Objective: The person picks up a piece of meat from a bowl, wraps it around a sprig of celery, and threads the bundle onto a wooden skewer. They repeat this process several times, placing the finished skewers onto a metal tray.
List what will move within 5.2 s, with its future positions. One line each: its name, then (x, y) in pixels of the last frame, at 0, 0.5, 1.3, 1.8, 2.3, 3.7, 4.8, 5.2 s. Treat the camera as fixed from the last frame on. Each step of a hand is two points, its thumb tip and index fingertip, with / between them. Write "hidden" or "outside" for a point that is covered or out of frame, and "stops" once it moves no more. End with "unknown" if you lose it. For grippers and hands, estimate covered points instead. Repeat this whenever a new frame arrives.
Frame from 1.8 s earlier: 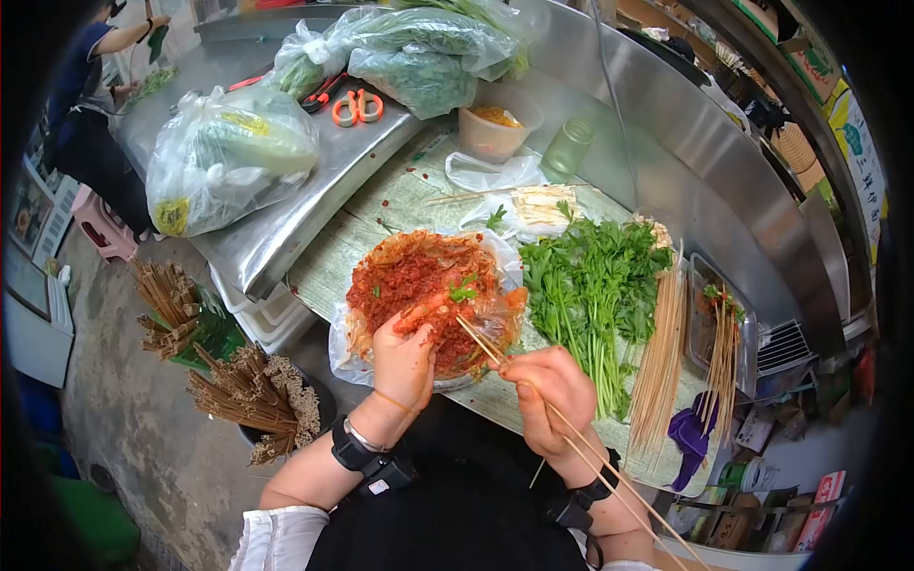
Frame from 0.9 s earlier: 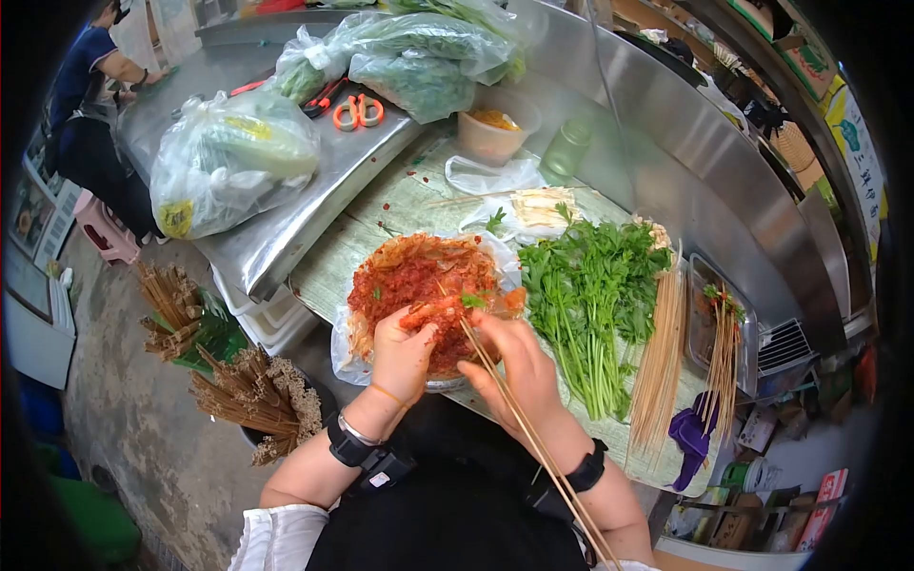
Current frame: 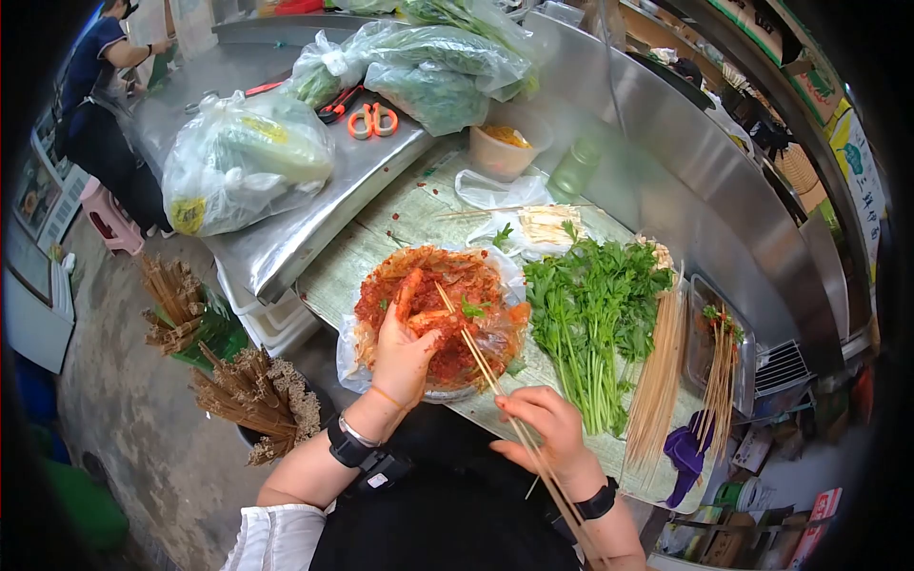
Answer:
pair of wooden skewers: (523, 431) (559, 412) (721, 379) hidden hidden hidden hidden hidden
red meat and celery bundle: (457, 317) (458, 310) (728, 321) hidden hidden hidden hidden hidden
celery sprig: hidden hidden hidden (609, 355) (651, 338) (528, 382) (524, 394) (540, 389)
left hand: (443, 329)/(425, 278) (452, 323)/(430, 281) (440, 313)/(437, 280) (438, 327)/(442, 292) (438, 328)/(445, 296) (503, 369)/(519, 355) (493, 400)/(498, 385) (430, 344)/(432, 330)
right hand: (503, 427)/(500, 401) (548, 400)/(536, 382) (736, 364)/(728, 356) (603, 364)/(607, 362) (659, 337)/(657, 330) (550, 388)/(545, 376) (534, 396)/(541, 384) (551, 391)/(558, 380)

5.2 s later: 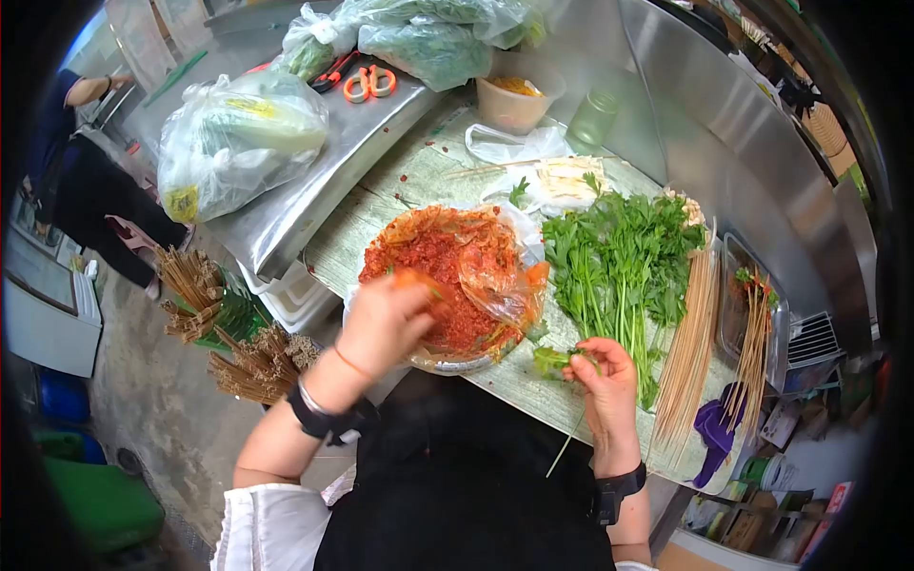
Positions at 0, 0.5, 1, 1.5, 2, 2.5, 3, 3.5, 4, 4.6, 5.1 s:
celery sprig: (560, 360) (555, 329) (577, 335) (548, 367) (546, 368) (544, 371) stops
left hand: (436, 313)/(437, 297) (531, 378)/(538, 348) (524, 359)/(535, 343) (418, 303)/(426, 286) (429, 279)/(428, 276) (416, 294)/(431, 279) (449, 306)/(458, 295) (407, 263)/(412, 253) (421, 254)/(424, 247) (429, 274)/(442, 250) (437, 267)/(448, 238)
right hand: (573, 363)/(580, 350) (584, 343)/(590, 326) (606, 344)/(610, 334) (562, 366)/(568, 361) stops

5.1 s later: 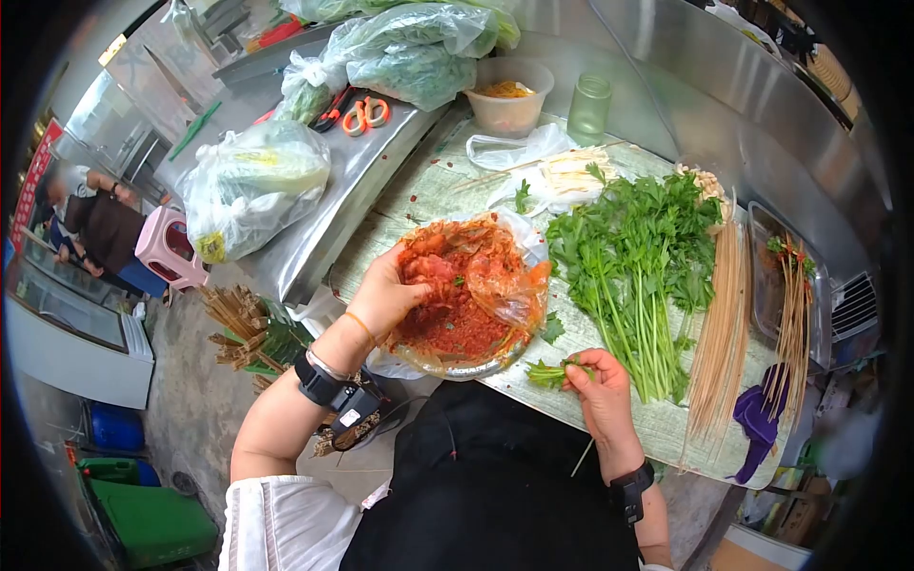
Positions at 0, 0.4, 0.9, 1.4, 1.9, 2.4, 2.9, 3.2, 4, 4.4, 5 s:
celery sprig: (553, 374) (552, 374) (541, 354) (470, 338) (499, 319) (501, 307) (494, 286) (490, 269) (509, 327) (510, 313) (478, 279)
piece of red marinated meat: (431, 274) (442, 274) (455, 285) (451, 303) (467, 317) (473, 309) (468, 297) (469, 290) (479, 328) (483, 325) (463, 304)
pair of wooden skewers: hidden hidden hidden hidden hidden (731, 328) (727, 298) (601, 310) (617, 297) (622, 299) (621, 349)
left hand: (436, 279)/(444, 251) (441, 290)/(453, 274) (450, 307)/(462, 284) (451, 291)/(470, 289) (465, 325)/(478, 303) (465, 317)/(478, 297) (465, 301)/(471, 277) (460, 293)/(462, 265) (470, 330)/(484, 307) (470, 333)/(483, 302) (444, 301)/(460, 285)
right hand: (571, 369)/(577, 361) (568, 373)/(576, 364) (555, 366)/(560, 353) (494, 340)/(497, 325) (549, 315)/(552, 301) (732, 327)/(736, 335) (739, 292)/(732, 293) (588, 316)/(586, 307) (617, 269)/(586, 289) (614, 271)/(586, 295) (606, 318)/(574, 325)

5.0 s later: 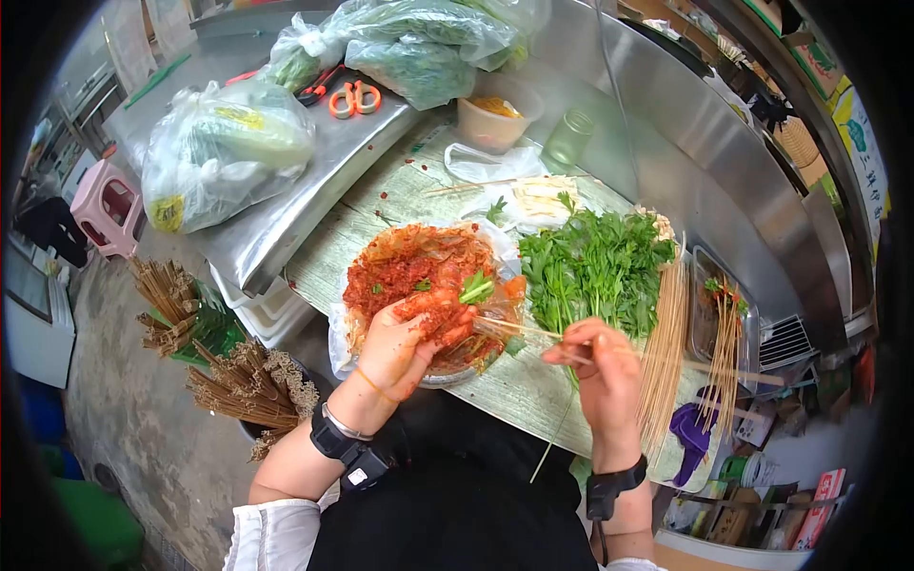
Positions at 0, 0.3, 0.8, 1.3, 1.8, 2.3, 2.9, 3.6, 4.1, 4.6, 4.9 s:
celery sprig: (474, 290) (471, 283) (465, 276) (451, 269) (465, 279) (463, 278) (483, 271) (739, 294) hidden hidden hidden
piece of red marinated meat: (456, 313) (453, 310) (444, 303) (429, 291) (438, 294) (436, 295) (460, 294) (735, 299) hidden hidden hidden
pair of wooden skewers: (614, 364) (611, 399) (560, 450) (536, 448) (523, 446) (514, 431) (611, 388) (726, 360) hidden hidden hidden
celery sprig: hidden hidden hidden hidden hidden hidden hidden hidden hidden (639, 290) (669, 302)
left hand: (438, 308)/(452, 294) (438, 304)/(449, 287) (438, 303)/(445, 283) (429, 295)/(431, 274) (435, 302)/(442, 285) (433, 299)/(438, 283) (428, 287)/(425, 262) (450, 307)/(450, 271) (445, 309)/(452, 283) (438, 317)/(446, 289) (444, 317)/(453, 289)
right hand: (603, 337)/(572, 341) (570, 360)/(540, 353) (501, 382)/(496, 364) (489, 372)/(489, 352) (477, 366)/(513, 312) (502, 392)/(500, 365) (614, 404)/(599, 390) (747, 358)/(741, 349) (649, 323)/(644, 318) (640, 297)/(637, 290) (674, 302)/(665, 284)

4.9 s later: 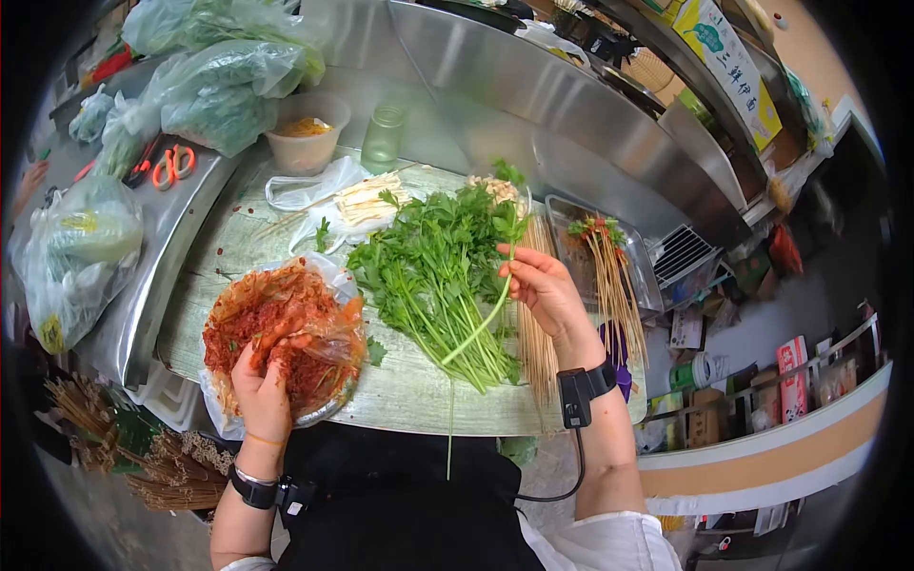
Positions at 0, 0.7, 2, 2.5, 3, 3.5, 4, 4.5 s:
celery sprig: (510, 264) (497, 300) (394, 351) (369, 359) (366, 361) (358, 362) (381, 376) (387, 389)
left hand: (283, 356)/(281, 327) (281, 351)/(282, 326) (367, 379)/(361, 361) (337, 362)/(341, 344) (344, 383)/(343, 361) (338, 385)/(334, 365) (198, 348)/(195, 330) (248, 325)/(246, 324)
right hand: (514, 262)/(502, 248) (500, 288)/(491, 289) (422, 324)/(410, 313) (395, 344)/(387, 328) (378, 373)/(377, 361) (371, 353)/(362, 349) (395, 374)/(393, 364) (400, 387)/(401, 381)

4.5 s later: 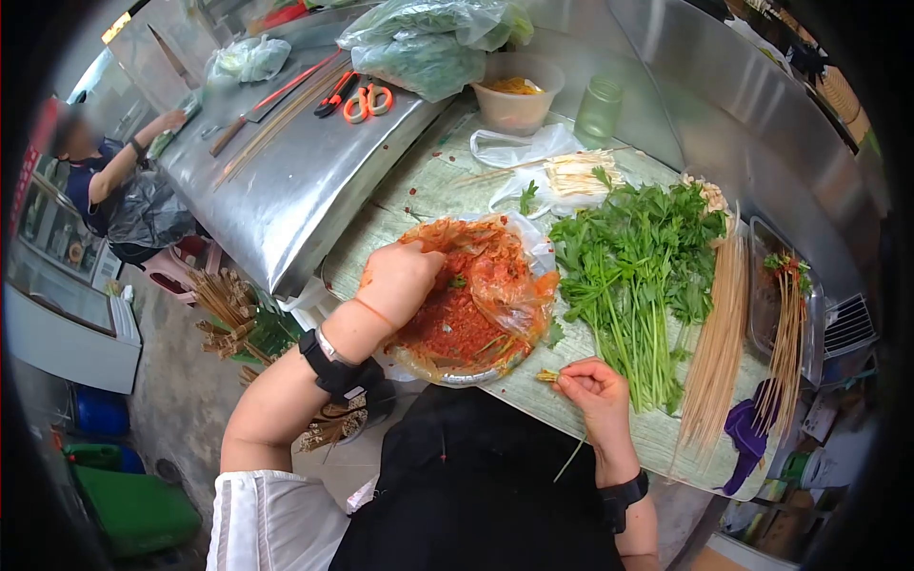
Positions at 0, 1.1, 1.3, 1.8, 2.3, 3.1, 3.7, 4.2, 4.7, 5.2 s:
left hand: (427, 270)/(426, 269) (478, 274)/(480, 264) (479, 272)/(483, 261) (463, 285)/(463, 270) (444, 309)/(451, 297) (430, 298)/(435, 286) (409, 277)/(408, 272) (429, 283)/(434, 268) (427, 291)/(430, 281) (441, 285)/(457, 273)

